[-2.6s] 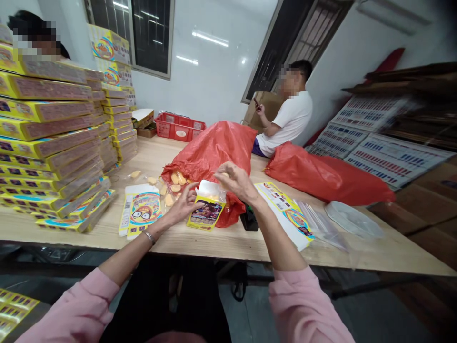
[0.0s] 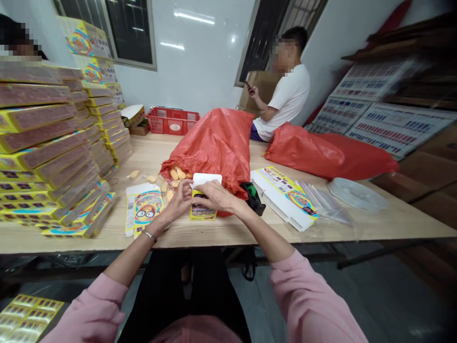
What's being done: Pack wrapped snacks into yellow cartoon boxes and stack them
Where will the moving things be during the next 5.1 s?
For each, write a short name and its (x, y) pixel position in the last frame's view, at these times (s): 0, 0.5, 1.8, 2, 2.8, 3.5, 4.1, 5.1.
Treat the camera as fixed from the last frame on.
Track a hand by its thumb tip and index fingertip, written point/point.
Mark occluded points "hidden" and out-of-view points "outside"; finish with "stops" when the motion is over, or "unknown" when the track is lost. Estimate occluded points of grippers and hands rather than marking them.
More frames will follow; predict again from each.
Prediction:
left hand: (199, 199)/(192, 184) (197, 200)/(196, 190) (202, 187)/(206, 186) (199, 188)/(205, 186) (206, 193)/(205, 189) (208, 195)/(208, 189) (206, 199)/(211, 192) (204, 201)/(209, 191)
right hand: (194, 200)/(195, 192) (216, 195)/(214, 193) (218, 189)/(213, 186) (219, 191)/(213, 188) (260, 193)/(259, 193) (266, 204)/(263, 207) (215, 201)/(212, 200) (209, 194)/(222, 191)

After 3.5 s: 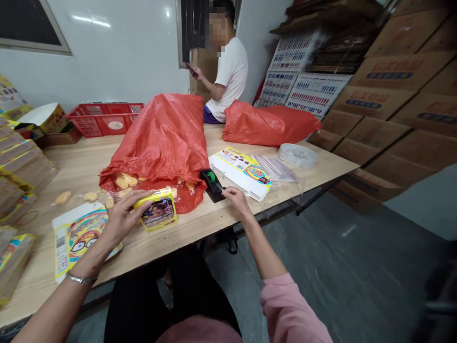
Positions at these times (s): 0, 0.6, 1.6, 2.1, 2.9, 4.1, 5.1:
yellow cartoon snack box: (158, 210) (154, 214) (152, 216) (151, 215) outside hidden hidden
yellow cartoon snack box: (84, 236) (84, 236) (84, 236) (84, 236) (84, 236) (97, 242) (151, 230)
left hand: (151, 203)/(153, 195) (149, 208)/(155, 197) (148, 211)/(151, 198) (153, 207)/(155, 204) outside unknown
right hand: (222, 189)/(222, 192) (157, 209)/(157, 207) (146, 203)/(168, 193) (152, 212)/(164, 199) (153, 238)/(160, 212) (111, 247)/(121, 232) (150, 219)/(164, 198)

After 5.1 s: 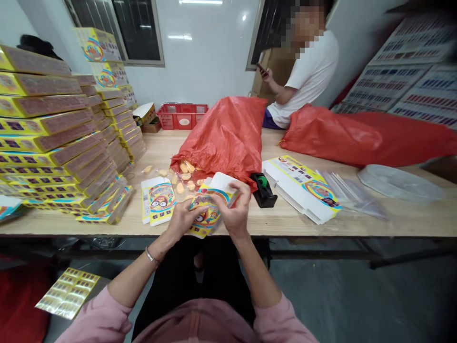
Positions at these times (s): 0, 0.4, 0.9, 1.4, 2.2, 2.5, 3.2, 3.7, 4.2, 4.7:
yellow cartoon snack box: (208, 207) (215, 203) (213, 205) (220, 196) (218, 200) (219, 200) (219, 198) (216, 203) (214, 205) (213, 206)
left hand: (207, 208)/(205, 206) (215, 198)/(213, 195) (209, 188)/(205, 178) (213, 186)/(212, 180) (210, 188)/(212, 188) (210, 183)/(209, 170) (216, 175)/(215, 177) (215, 182)/(217, 181) (209, 186)/(212, 185) (206, 195)/(211, 184)
right hand: (213, 196)/(227, 184) (233, 193)/(232, 193) (227, 191)/(232, 178) (232, 183)/(230, 175) (232, 190)/(232, 189) (231, 186)/(233, 170) (234, 175)/(231, 178) (233, 189)/(227, 182) (227, 191)/(222, 186) (225, 197)/(222, 190)

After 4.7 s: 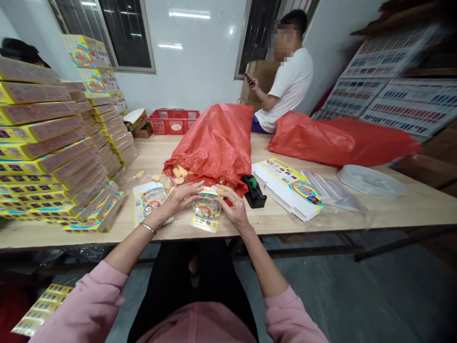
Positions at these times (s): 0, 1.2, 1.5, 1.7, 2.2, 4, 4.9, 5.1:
yellow cartoon snack box: (207, 209) (210, 195) (209, 197) (209, 197) (210, 198) (163, 216) (171, 215) (173, 214)
left hand: (200, 198)/(205, 187) (206, 188)/(207, 183) (206, 190)/(208, 185) (206, 190)/(208, 186) (207, 193)/(211, 183) (155, 218)/(152, 215) (164, 210)/(164, 208) (165, 211)/(165, 207)
right hand: (218, 199)/(215, 193) (261, 202)/(262, 210) (221, 191)/(218, 195) (209, 184)/(208, 191) (210, 185)/(209, 193) (212, 179)/(213, 178) (215, 220)/(211, 196) (203, 220)/(206, 201)

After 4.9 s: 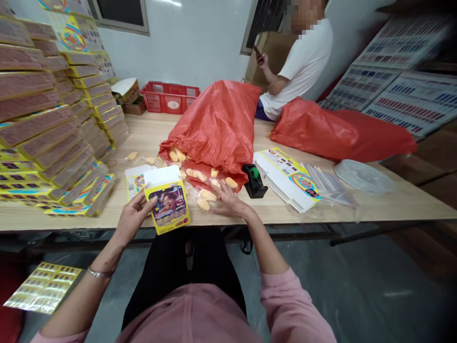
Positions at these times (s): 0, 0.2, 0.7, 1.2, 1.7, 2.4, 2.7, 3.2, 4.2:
yellow cartoon snack box: (168, 203) (170, 202) (196, 189) (205, 184) (201, 186) (200, 187) stops
handful of wrapped yellow snacks: (208, 196) (205, 195) (236, 163) (220, 156) (210, 157) (207, 161) (201, 168) (217, 157) (218, 163)
left hand: (160, 198)/(160, 194) (161, 198)/(160, 193) (191, 185)/(191, 175) (201, 182)/(203, 170) (199, 182)/(193, 161) (198, 185)/(194, 163) (198, 185)/(191, 160) (197, 177)/(195, 173) (199, 186)/(191, 178)
right hand: (212, 208)/(209, 183) (200, 207)/(203, 188) (236, 164)/(242, 153) (220, 161)/(216, 148) (213, 158)/(214, 147) (210, 163)/(211, 147) (210, 170)/(197, 156) (217, 159)/(222, 147) (216, 166)/(212, 153)

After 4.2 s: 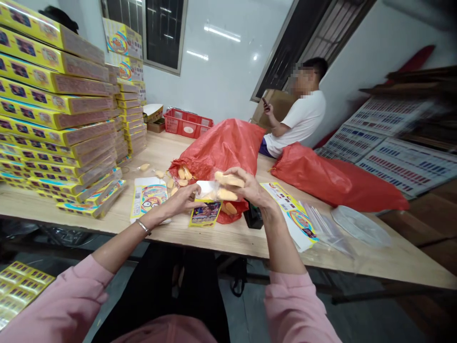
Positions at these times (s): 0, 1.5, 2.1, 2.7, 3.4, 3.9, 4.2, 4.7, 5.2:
handful of wrapped yellow snacks: (227, 187) (216, 193) (217, 202) (222, 209) (221, 196) (223, 202) (220, 211) hidden hidden
left hand: (206, 205)/(199, 196) (205, 198)/(204, 184) (206, 197)/(210, 182) (206, 199)/(205, 189) stops
right hand: (226, 189)/(223, 177) (220, 190)/(214, 188) (218, 201)/(213, 201) (223, 203)/(218, 204) (221, 187)/(222, 191) (218, 190)/(213, 189) (211, 195)/(211, 199) (207, 180)/(208, 182) (212, 198)/(205, 198)

